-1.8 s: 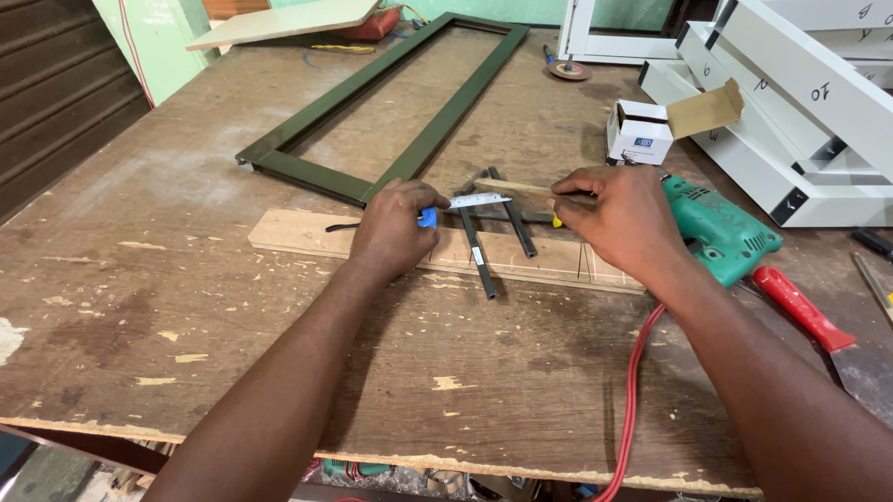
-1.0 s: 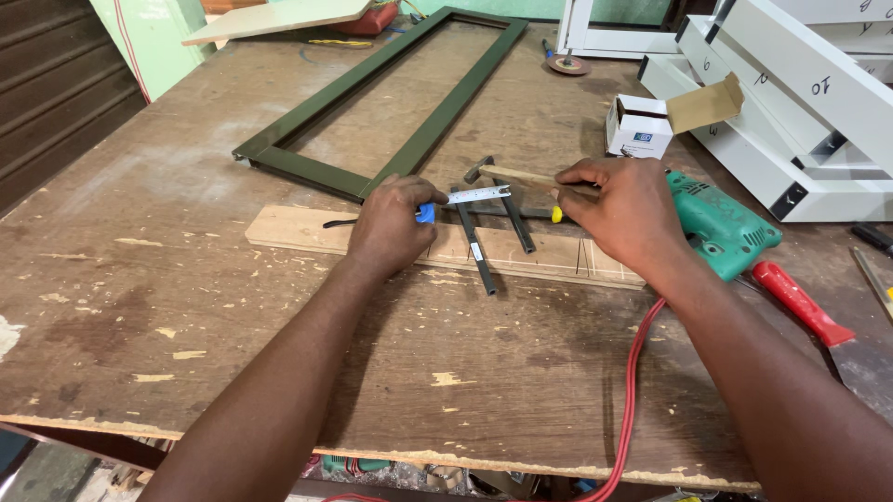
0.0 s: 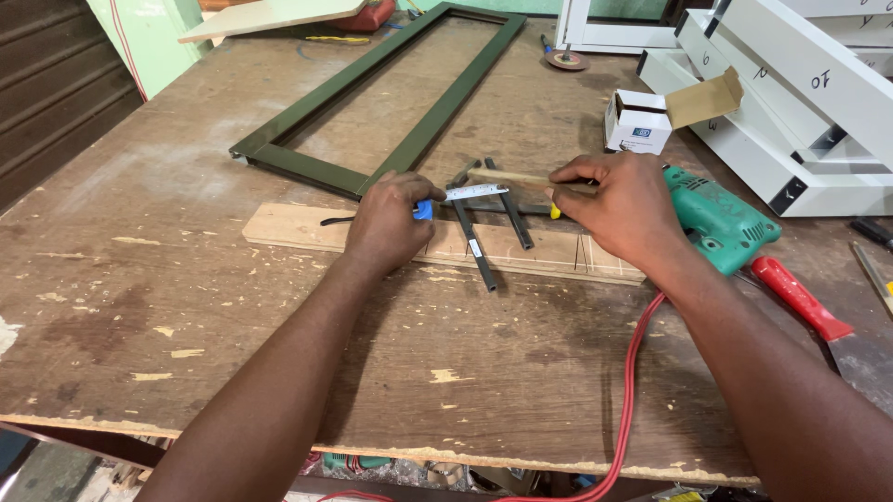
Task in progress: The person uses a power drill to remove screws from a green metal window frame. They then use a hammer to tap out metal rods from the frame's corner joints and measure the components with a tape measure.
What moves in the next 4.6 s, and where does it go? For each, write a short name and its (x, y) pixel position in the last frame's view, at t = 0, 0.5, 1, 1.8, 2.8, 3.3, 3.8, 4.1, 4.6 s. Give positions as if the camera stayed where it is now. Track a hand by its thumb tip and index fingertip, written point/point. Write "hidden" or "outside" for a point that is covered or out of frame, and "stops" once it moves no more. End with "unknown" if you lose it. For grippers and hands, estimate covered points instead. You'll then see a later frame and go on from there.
blue tape measure: (423, 209) (423, 208) (423, 209) (422, 209) (421, 208) (422, 209) (426, 196) (447, 233) (422, 242)
small hammer with wooden handle: (523, 179) (524, 177) (536, 156) (557, 164) (563, 160) (569, 169) stops
left hand: (422, 220)/(439, 198) (422, 219)/(438, 197) (422, 221)/(438, 198) (421, 218)/(438, 197) (421, 219)/(437, 198) (421, 219)/(437, 198) (432, 207)/(447, 186) (443, 247)/(463, 226) (419, 253)/(444, 232)
right hand: (556, 195)/(559, 177) (555, 194)/(560, 175) (575, 175)/(576, 158) (586, 181)/(589, 163) (598, 175)/(600, 158) (592, 185)/(599, 167) (588, 194)/(597, 178) stops

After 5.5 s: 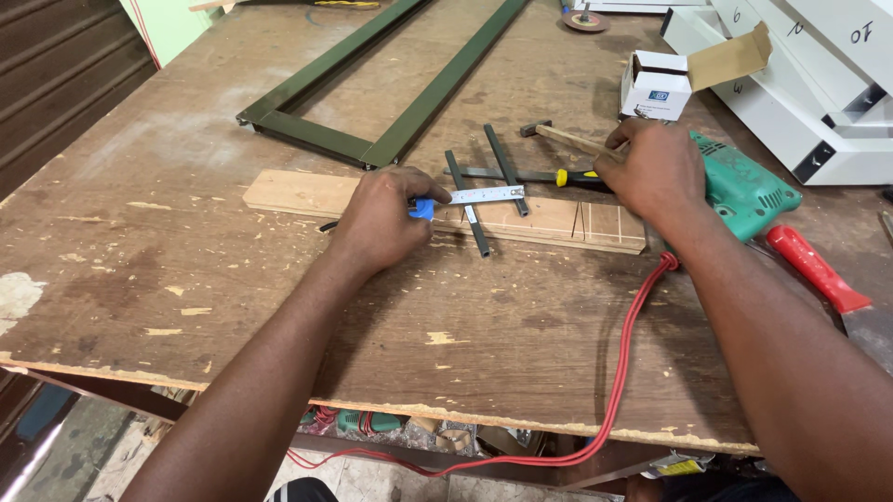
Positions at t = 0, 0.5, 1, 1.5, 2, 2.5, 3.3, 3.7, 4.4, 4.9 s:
blue tape measure: (421, 208) (420, 208) (422, 208) (422, 208) (421, 208) (421, 208) (419, 150) (424, 142) (417, 141) (417, 139)
left hand: (416, 220)/(443, 199) (417, 220)/(443, 200) (418, 221)/(443, 200) (415, 220)/(443, 203) (417, 218)/(442, 200) (417, 220)/(442, 201) (422, 163)/(436, 143) (427, 149)/(439, 133) (418, 149)/(432, 134) (416, 146)/(431, 133)

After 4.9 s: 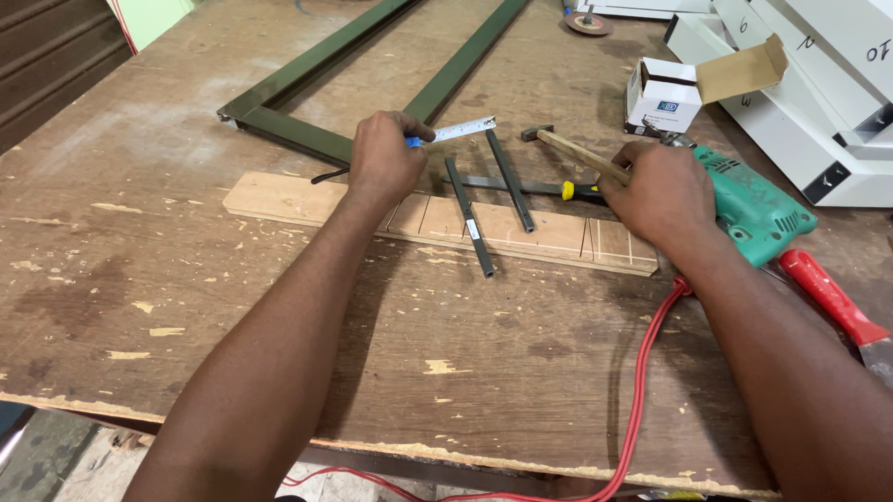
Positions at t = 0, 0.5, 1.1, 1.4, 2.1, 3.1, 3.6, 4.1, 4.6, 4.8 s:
small hammer with wooden handle: (579, 151) (583, 141) (537, 146) (542, 149) (543, 134) (542, 137) (548, 147) (539, 140) (541, 130) (547, 120)
right hand: (601, 183)/(619, 164) (604, 164)/(617, 161) (574, 164)/(575, 153) (572, 167)/(582, 159) (578, 160)/(585, 153) (577, 161)/(585, 157) (580, 168)/(587, 161) (573, 160)/(581, 157) (577, 161)/(585, 154) (579, 153)/(589, 150)

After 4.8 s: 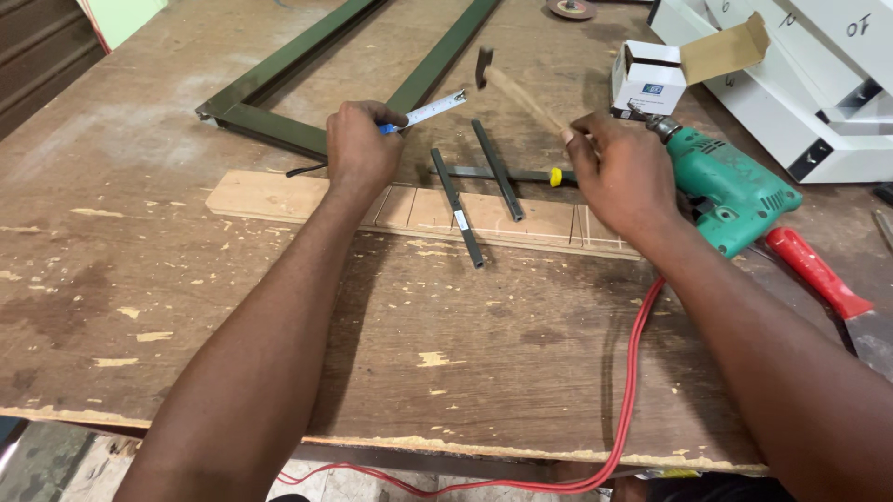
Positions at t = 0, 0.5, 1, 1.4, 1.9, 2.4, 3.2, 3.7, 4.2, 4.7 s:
small hammer with wooden handle: (533, 107) (526, 121) (524, 125) (524, 129) (525, 127) (525, 123) (550, 130) (549, 135) (549, 140) (543, 139)
left hand: (396, 132)/(401, 119) (399, 130)/(402, 119) (402, 130)/(402, 120) (395, 132)/(402, 120) (399, 131)/(402, 119) (397, 131)/(402, 119) (395, 136)/(413, 123) (394, 143)/(411, 129) (396, 136)/(412, 125) (378, 136)/(396, 127)
right hand: (566, 139)/(576, 136) (562, 148)/(571, 139) (565, 147)/(573, 139) (564, 152)/(572, 141) (562, 147)/(572, 140) (562, 149)/(570, 140) (580, 154)/(590, 141) (578, 160)/(589, 145) (576, 162)/(586, 145) (569, 162)/(581, 148)

